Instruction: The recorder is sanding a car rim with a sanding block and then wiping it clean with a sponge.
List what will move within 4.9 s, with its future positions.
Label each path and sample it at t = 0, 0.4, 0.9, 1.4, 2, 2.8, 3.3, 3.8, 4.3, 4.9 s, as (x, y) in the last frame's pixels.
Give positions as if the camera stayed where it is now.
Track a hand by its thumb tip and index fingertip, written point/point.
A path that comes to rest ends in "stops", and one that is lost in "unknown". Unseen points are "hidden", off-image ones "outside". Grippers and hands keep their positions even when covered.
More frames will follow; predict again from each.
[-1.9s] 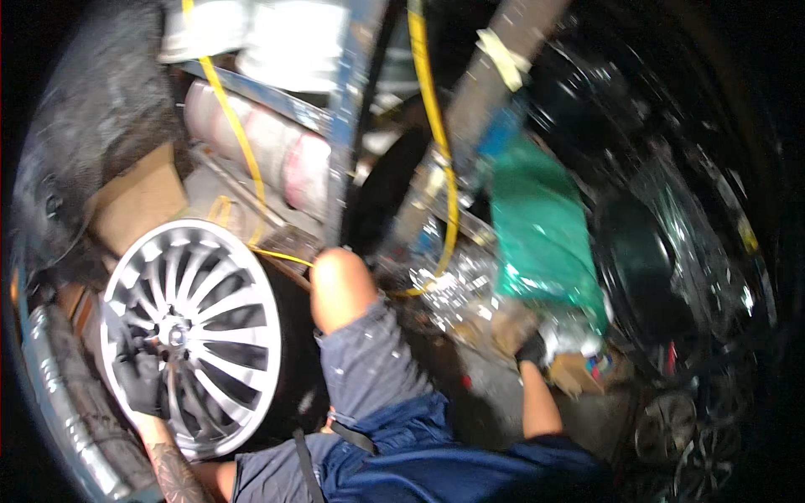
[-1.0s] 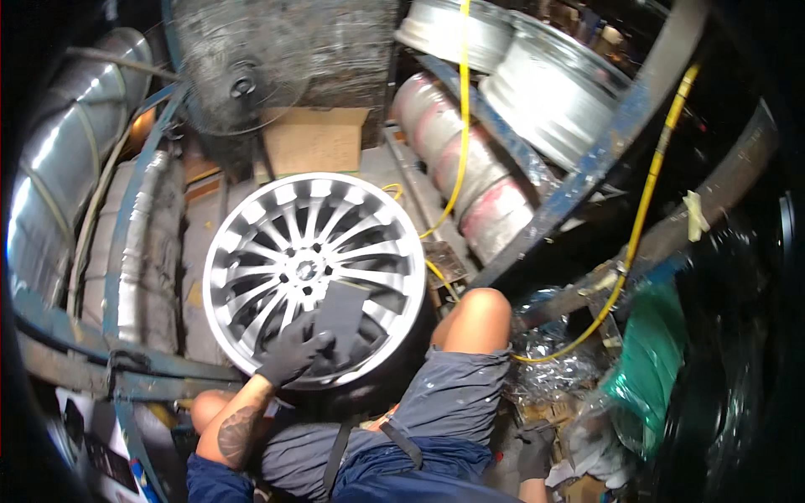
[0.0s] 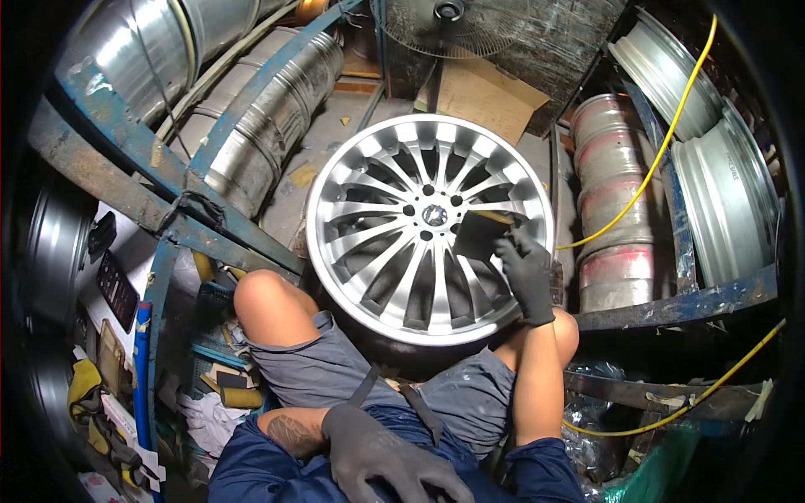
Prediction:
grey sandpaper sheet with yellow backing: (481, 235) (462, 267) (460, 267) (457, 283) (462, 244) (441, 247) (438, 256) (449, 214) (413, 175) (420, 183)
knife with tape-wrapped handle: (506, 223) (490, 264) (481, 252) (481, 269) (497, 234) (478, 205) (480, 207) (481, 208) (520, 214) (510, 210)
left hand: outside (388, 489)/(379, 472) outside (444, 489)/(452, 483) (445, 230)/(429, 176) (431, 230)/(426, 236) (443, 199)/(444, 204) (439, 195)/(442, 185) (413, 173)/(430, 175) (414, 179)/(436, 183)
right hand: (501, 240)/(498, 236) (486, 274)/(489, 263) (482, 272)/(489, 258) (475, 283)/(480, 267) (479, 237)/(478, 254) (457, 205)/(456, 207) (448, 236)/(453, 228) (463, 214)/(465, 213) (498, 207)/(487, 202) (502, 200)/(491, 194)

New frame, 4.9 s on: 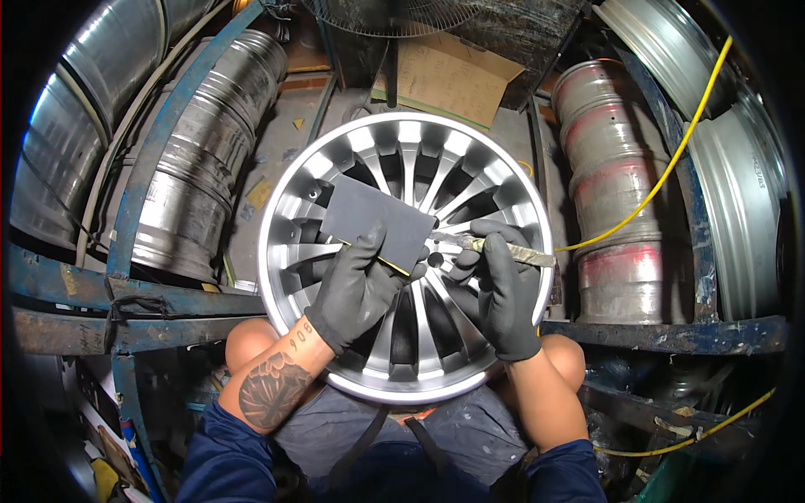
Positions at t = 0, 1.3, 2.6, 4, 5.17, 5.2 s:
grey sandpaper sheet with yellow backing: (379, 223) (375, 237) (387, 236) (411, 264) (459, 326) (455, 317)
knife with tape-wrapped handle: (501, 249) (499, 248) (511, 247) (513, 259) (551, 232) (540, 238)
left hand: (370, 222)/(400, 216) (396, 259)/(403, 250) (398, 247)/(410, 240) (414, 298)/(429, 274) (459, 343)/(453, 326) (453, 330)/(451, 313)
right hand: (489, 237)/(474, 227) (510, 241)/(484, 230) (514, 238)/(488, 227) (505, 250)/(484, 245) (577, 227)/(550, 226) (566, 235)/(539, 231)

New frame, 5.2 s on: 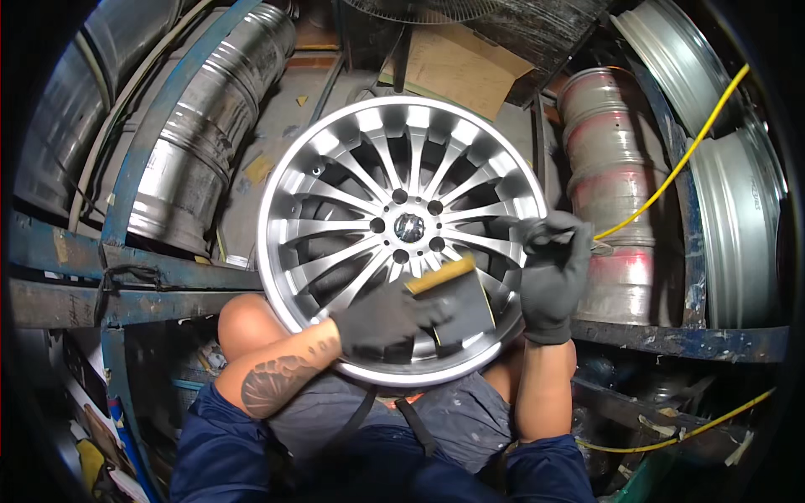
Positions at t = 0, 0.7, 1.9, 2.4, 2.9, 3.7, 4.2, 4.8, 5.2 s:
grey sandpaper sheet with yellow backing: (453, 302) (440, 247) (395, 257) (398, 268) (403, 283) (425, 271) (454, 263) (437, 259) (437, 258)
knife with tape-wrapped handle: (543, 230) (496, 238) (435, 319) (445, 324) (468, 298) (504, 254) (509, 234) (488, 254) (490, 246)
left hand: (452, 314)/(448, 298) (404, 217)/(424, 205) (363, 172)/(433, 204) (370, 179)/(441, 211) (378, 192)/(448, 227) (431, 255)/(450, 235) (431, 266)/(432, 234) (428, 271)/(425, 257) (425, 262)/(427, 236)
right hand: (569, 229)/(543, 223) (462, 243)/(456, 250) (424, 308)/(407, 277) (439, 312)/(415, 290) (429, 269)/(430, 235) (465, 241)/(463, 225) (475, 234)/(464, 226) (456, 249)/(448, 241) (454, 243)/(448, 246)

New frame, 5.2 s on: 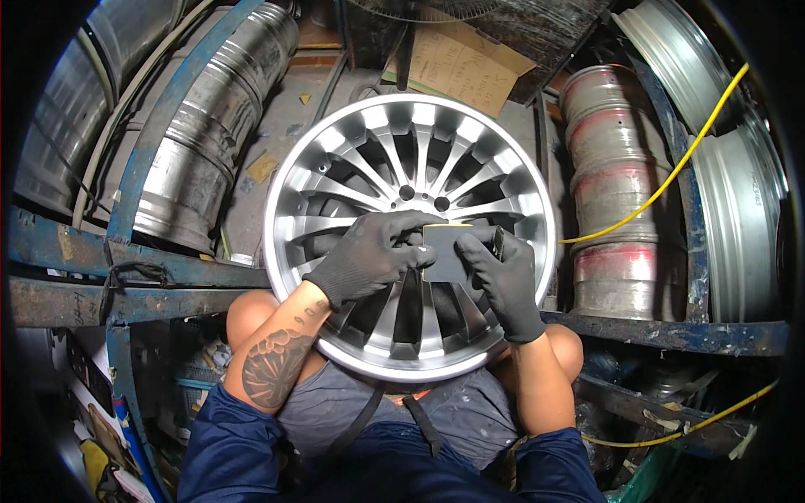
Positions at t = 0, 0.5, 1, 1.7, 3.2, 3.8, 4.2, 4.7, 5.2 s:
grey sandpaper sheet with yellow backing: (447, 253) (446, 244) (421, 252) (425, 279) (396, 193) (390, 185) (393, 190) (392, 193) (392, 199)
knife with tape-wrapped handle: (498, 241) (484, 244) hidden hidden (494, 231) (450, 209) hidden hidden hidden
left hand: (435, 257)/(436, 232) (430, 247)/(432, 219) (432, 254)/(428, 239) (438, 246)/(436, 243) (396, 191)/(401, 185) (377, 184)/(404, 184) (392, 187)/(414, 189) (420, 203)/(419, 199) (419, 216)/(408, 214)
right hand: (463, 239)/(457, 242) (455, 245)/(448, 251) (431, 261)/(427, 264) (440, 271)/(432, 259) (528, 222)/(494, 215) (481, 232)/(467, 212) (449, 260)/(445, 209) (449, 263)/(439, 212) (456, 273)/(429, 223)

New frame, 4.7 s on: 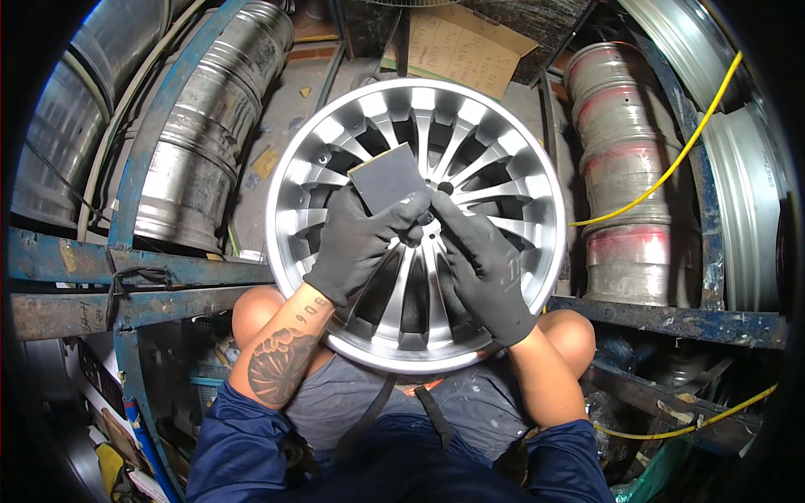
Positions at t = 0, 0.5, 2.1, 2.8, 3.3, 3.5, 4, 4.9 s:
grey sandpaper sheet with yellow backing: (389, 181) (389, 187) (451, 234) (434, 221) (413, 216) (437, 234) (432, 235) (455, 296)
knife with tape-wrapped handle: hidden hidden hidden (486, 210) (471, 248) (465, 264) hidden hidden
left hand: (417, 189)/(417, 185) (417, 203)/(407, 202) (459, 251)/(450, 236) (428, 205)/(441, 201) (399, 178)/(447, 187) (437, 211)/(460, 205) (445, 232)/(450, 208) (461, 310)/(442, 268)
right hand: (453, 251)/(438, 197) (460, 260)/(429, 209) (524, 197)/(530, 173) (461, 221)/(459, 227) (446, 248)/(431, 214) (471, 269)/(458, 234) (570, 401)/(584, 387) (550, 464)/(540, 460)

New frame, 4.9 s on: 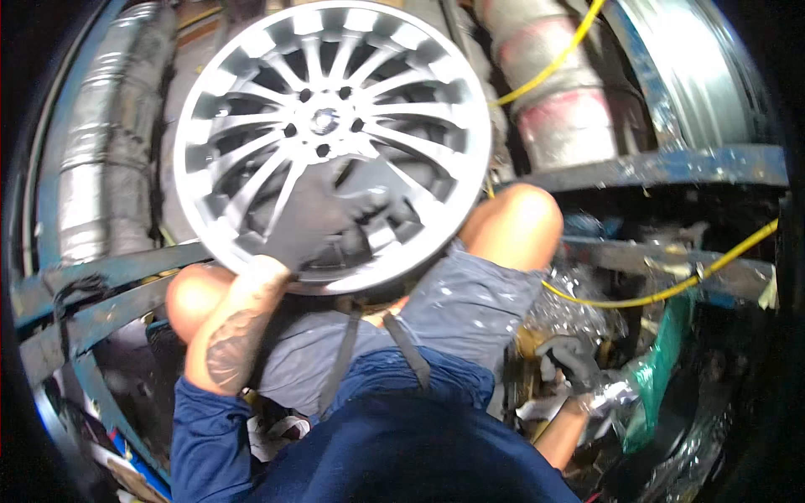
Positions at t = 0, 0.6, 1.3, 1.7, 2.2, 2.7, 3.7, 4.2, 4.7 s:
grey sandpaper sheet with yellow backing: (375, 189) (401, 160) (331, 96) (229, 62) (231, 58) (219, 73) (289, 77) (301, 84) (320, 72)
left hand: (385, 199)/(354, 166) (399, 175)/(390, 142) (337, 95)/(335, 87) (233, 73)/(230, 62) (224, 64)/(211, 67) (228, 75)/(228, 68) (284, 81)/(288, 78) (297, 85)/(302, 83) (313, 85)/(312, 85)
right hand: (551, 352)/(539, 351) (433, 173)/(428, 174) (453, 186)/(432, 164) (427, 255)/(417, 241) (377, 270)/(374, 259) (366, 277)/(362, 264) (481, 115)/(464, 107) (469, 178)/(462, 174) (475, 195)/(470, 190)

